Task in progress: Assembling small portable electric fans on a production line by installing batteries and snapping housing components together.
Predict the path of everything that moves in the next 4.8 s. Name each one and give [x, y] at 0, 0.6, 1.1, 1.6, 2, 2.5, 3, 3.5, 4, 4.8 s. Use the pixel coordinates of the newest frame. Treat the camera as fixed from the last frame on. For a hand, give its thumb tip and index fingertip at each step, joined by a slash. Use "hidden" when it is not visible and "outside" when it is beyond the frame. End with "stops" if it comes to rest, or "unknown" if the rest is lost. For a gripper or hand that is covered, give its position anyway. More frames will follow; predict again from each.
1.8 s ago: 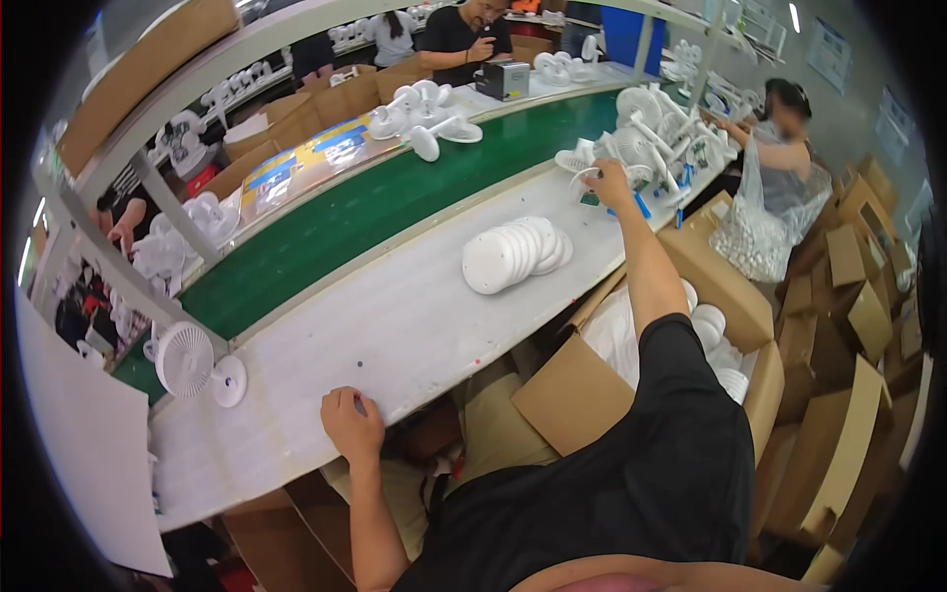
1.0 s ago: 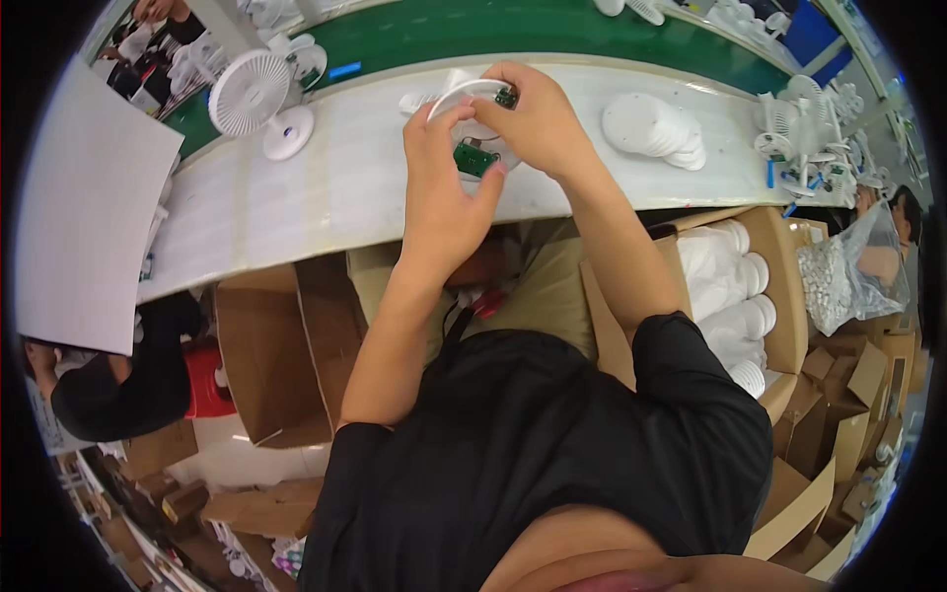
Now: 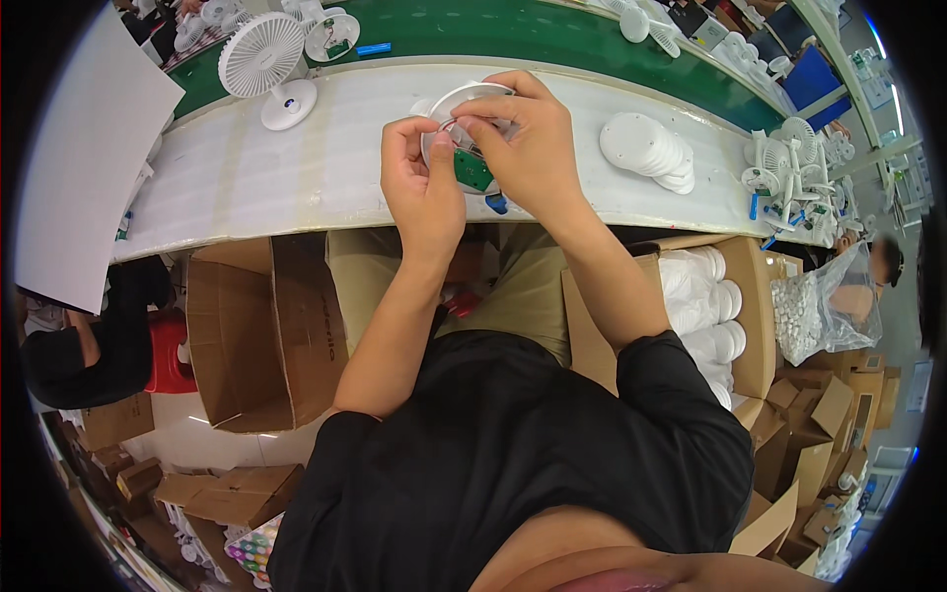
white portable fan: [473, 138] [481, 127] [391, 124] [361, 138] [366, 85] [522, 102] stops
white portable fan: [326, 31] [326, 31] [326, 31] [347, 28] outside [731, 109] [439, 133] [390, 154] [388, 154] [414, 148]
blue cylindrical battery: [373, 49] [373, 49] [373, 49] [473, 43] [544, 49] [745, 208] [473, 222] [428, 228] [434, 222] [445, 212]
left hand: [449, 139]/[448, 132] [451, 144]/[454, 126] [348, 152]/[337, 135] [286, 210]/[272, 197] [306, 133]/[294, 106] [524, 146]/[519, 111] [387, 194]/[356, 158] [358, 165]/[354, 160] [345, 167]/[346, 157] [372, 153]/[378, 136]
right hand: [470, 129]/[462, 117] [530, 95]/[526, 68] [484, 109]/[474, 97] [360, 41]/[365, 27] [553, 3]/[544, 5] [674, 93]/[663, 86] [479, 96]/[462, 102] [395, 152]/[401, 115] [379, 152]/[368, 131] [499, 192]/[499, 160]

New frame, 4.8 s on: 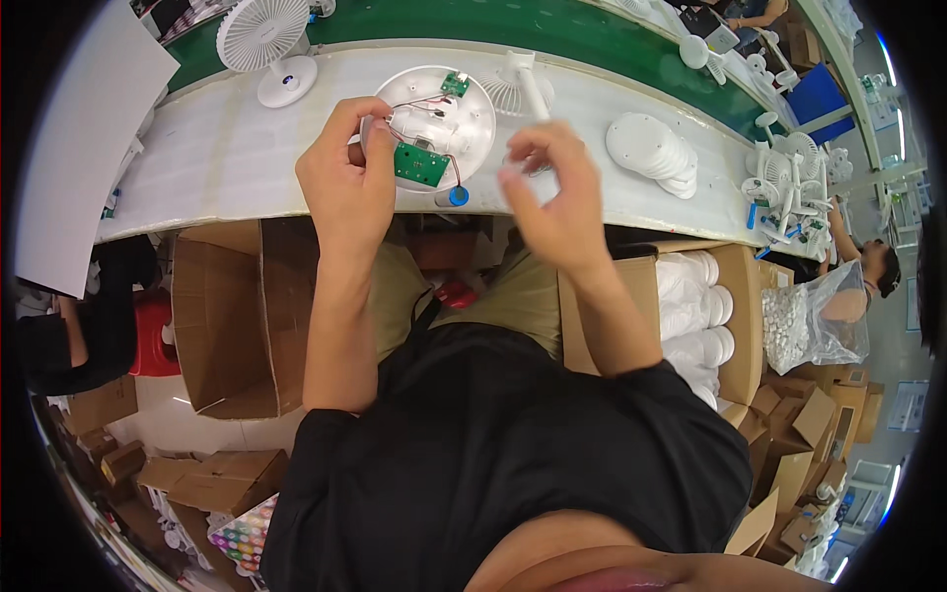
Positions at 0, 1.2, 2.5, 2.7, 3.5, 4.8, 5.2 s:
white portable fan: [429, 127] [440, 108] [444, 121] [437, 132] [435, 145] [517, 220] [507, 232]
round white base cover: [635, 142] [635, 142] [477, 157] [447, 164] [428, 201] [432, 267] [414, 274]
blue cylindrical battery: [459, 195] [438, 112] [415, 137] hidden hidden hidden hidden
left hand: [379, 131]/[387, 114] [395, 130]/[387, 122] [385, 158]/[363, 125] [369, 180]/[344, 149] [380, 225]/[348, 186] [374, 255]/[434, 221] [292, 192]/[395, 216]
right hand: [508, 180]/[510, 147] [454, 131]/[459, 111] [514, 161]/[528, 113] [473, 153]/[488, 105] [440, 218]/[460, 137] [450, 291]/[401, 215] [439, 303]/[395, 213]

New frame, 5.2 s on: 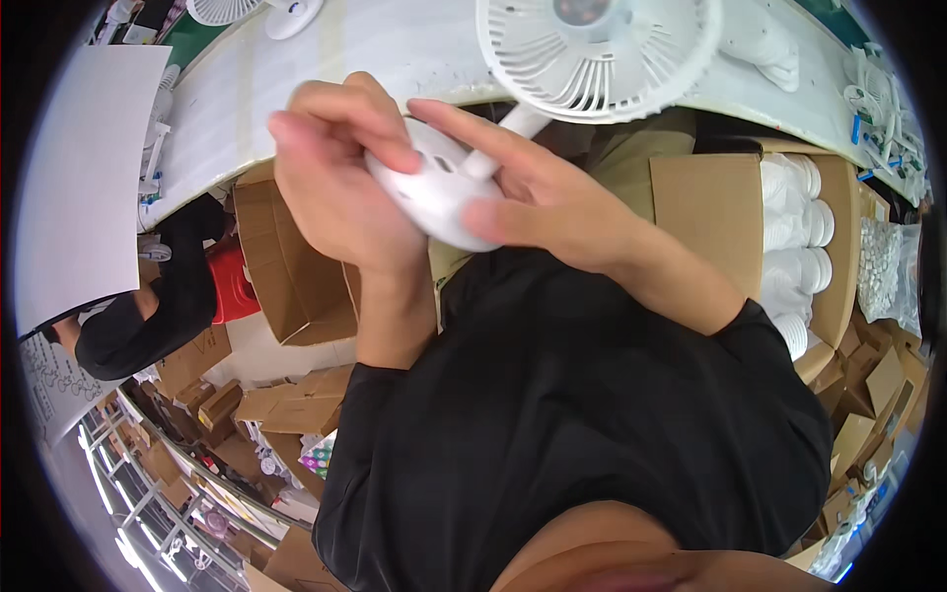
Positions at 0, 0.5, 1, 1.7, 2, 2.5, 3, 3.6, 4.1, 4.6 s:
white portable fan: [518, 126] [530, 127] [566, 128] hidden hidden hidden hidden hidden hidden hidden
white portable fan: hidden hidden hidden outside outside outside outside [343, 52] [372, 47] [374, 63]
round white base cover: [422, 192] [440, 215] [438, 241] outside outside hidden hidden hidden hidden hidden
blue cylindrical battery: hidden hidden hidden outside outside outside outside [390, 134] [409, 127] hidden
left hand: [249, 141]/[375, 129] [253, 173]/[393, 154] [262, 178]/[416, 151] [396, 25]/[413, 20] [416, 59]/[414, 53] [409, 82]/[410, 74] [355, 64]/[355, 52] [328, 86]/[320, 81] [380, 93]/[365, 84] [390, 114]/[379, 90]
right hand: [457, 225]/[408, 118] [444, 245]/[403, 108] [469, 271]/[421, 93] outside outside outside outside [371, 76]/[360, 35] [406, 73]/[404, 22] [407, 91]/[407, 30]

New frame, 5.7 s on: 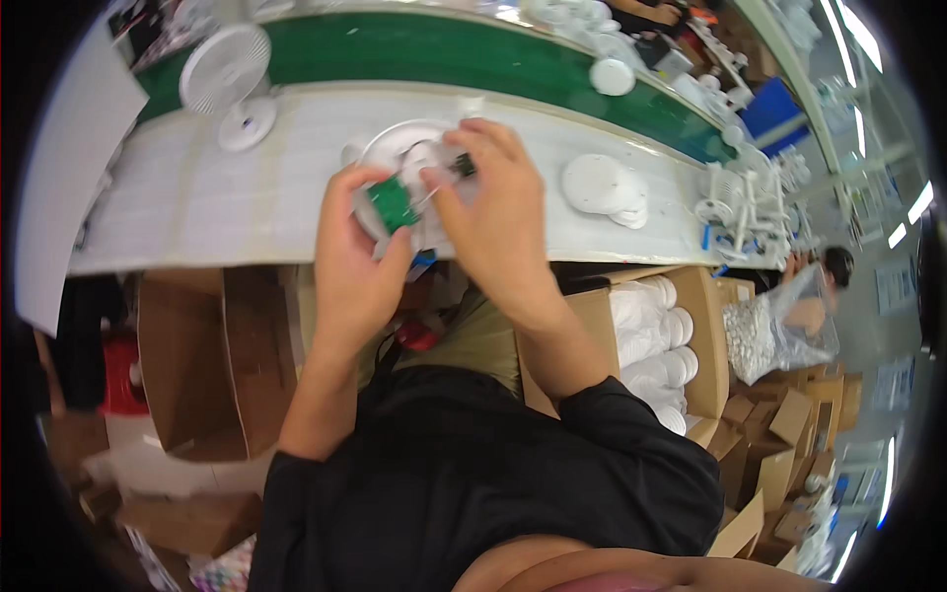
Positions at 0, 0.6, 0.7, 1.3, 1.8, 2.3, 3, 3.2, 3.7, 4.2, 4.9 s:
white portable fan: [414, 178] [405, 188] [400, 198] [389, 197] [388, 207] [378, 187] [374, 190] [376, 191] [392, 185] [386, 197] [380, 188]
blue cylindrical battery: [423, 260] [398, 277] [391, 278] [406, 280] [420, 282] [404, 253] [363, 250] [361, 244] [389, 200] [395, 202] [376, 232]
left hand: [392, 246]/[381, 175] [378, 232]/[380, 193] [368, 217]/[371, 197] [360, 205]/[351, 193] [357, 204]/[362, 192] [330, 204]/[328, 201] [330, 213]/[329, 208] [331, 213]/[330, 208] [346, 208]/[348, 196] [345, 213]/[343, 194] [338, 205]/[332, 192]
right hand: [431, 183]/[442, 147] [404, 209]/[399, 198] [398, 221]/[390, 209] [386, 206]/[371, 189] [394, 183]/[383, 171] [416, 251]/[421, 234] [390, 233]/[385, 218] [388, 240]/[381, 220] [411, 231]/[418, 196] [421, 222]/[429, 196] [400, 239]/[396, 217]

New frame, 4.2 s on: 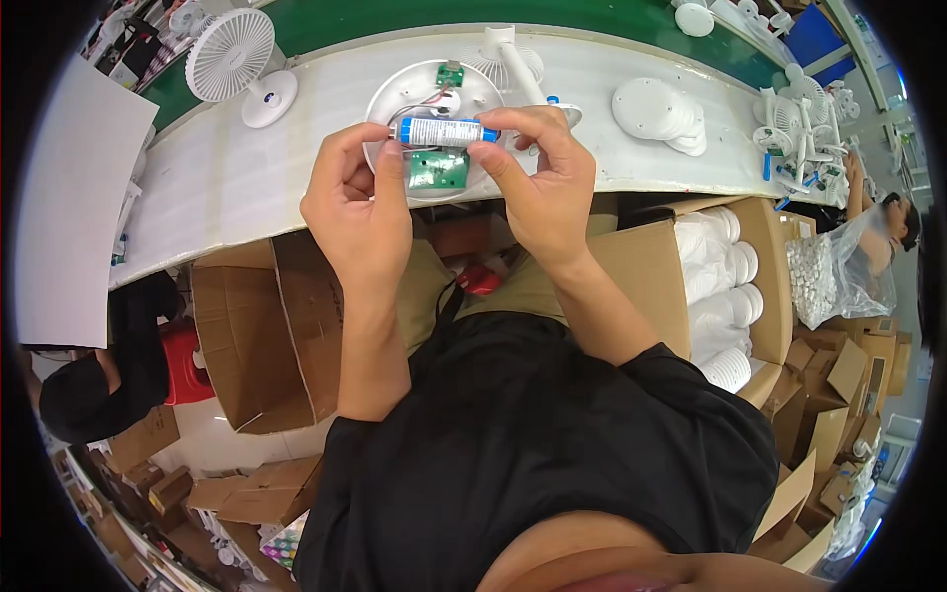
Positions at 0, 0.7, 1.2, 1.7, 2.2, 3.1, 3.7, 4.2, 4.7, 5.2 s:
white portable fan: [434, 126] [426, 119] [438, 114] [414, 113] [369, 123] [345, 147] [323, 146] [372, 146] [416, 139] [427, 132]
round white base cover: [644, 108] [644, 108] [644, 108] [644, 108] [644, 108] [644, 108] [615, 102] [612, 100] [558, 146] [456, 149]
blue cylindrical battery: [447, 133] [428, 167] [449, 113] [417, 117] [370, 128] [345, 152] [315, 152] [364, 153] [414, 146] hidden
left hand: [392, 151]/[387, 132] [382, 144]/[374, 131] [398, 140]/[395, 121] [385, 136]/[378, 111] [345, 149]/[338, 128] [304, 179]/[303, 154] [276, 176]/[252, 144] [325, 182]/[302, 148] [365, 178]/[336, 145] [411, 193]/[386, 153]
right hand: [478, 152]/[484, 123] [456, 172]/[449, 148] [479, 134]/[487, 103] [455, 117]/[458, 102] [421, 136]/[415, 101] [425, 153]/[412, 134] [609, 103]/[638, 84] [612, 124]/[644, 89] [579, 164]/[613, 94] [495, 143]/[494, 87]

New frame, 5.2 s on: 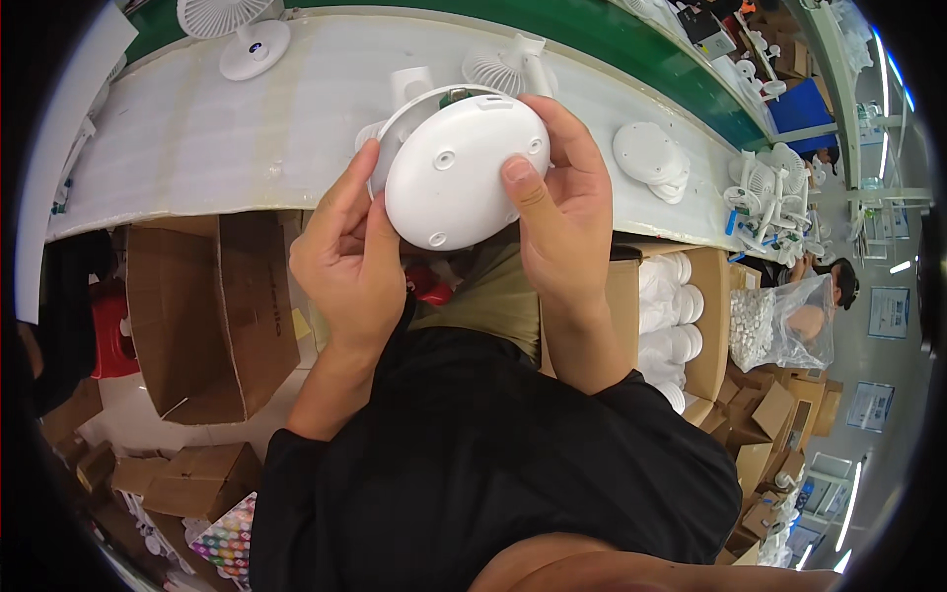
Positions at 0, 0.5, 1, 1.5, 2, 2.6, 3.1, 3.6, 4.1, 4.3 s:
white portable fan: [422, 136] [401, 159] [405, 160] [415, 172] [428, 193] [437, 212] [448, 227] [447, 147] [547, 203] [538, 185]
round white base cover: [466, 172] [442, 171] [435, 177] [435, 193] [446, 247] [458, 256] [463, 276] [430, 246] [502, 290] [494, 275]
left hand: [388, 205]/[368, 151] [327, 230]/[314, 174] [333, 227]/[316, 173] [359, 235]/[334, 177] [408, 267]/[389, 217] [419, 292]/[399, 239] [427, 313]/[404, 257] [303, 173]/[333, 202] [447, 195]/[465, 230] [363, 137]/[415, 201]
right hand: [505, 171]/[516, 105] [442, 185]/[457, 112] [436, 185]/[448, 119] [453, 200]/[464, 137] [469, 251]/[485, 192] [465, 280]/[476, 214] [455, 307]/[460, 247] [415, 275]/[416, 215] [467, 291]/[430, 200] [465, 307]/[430, 180]

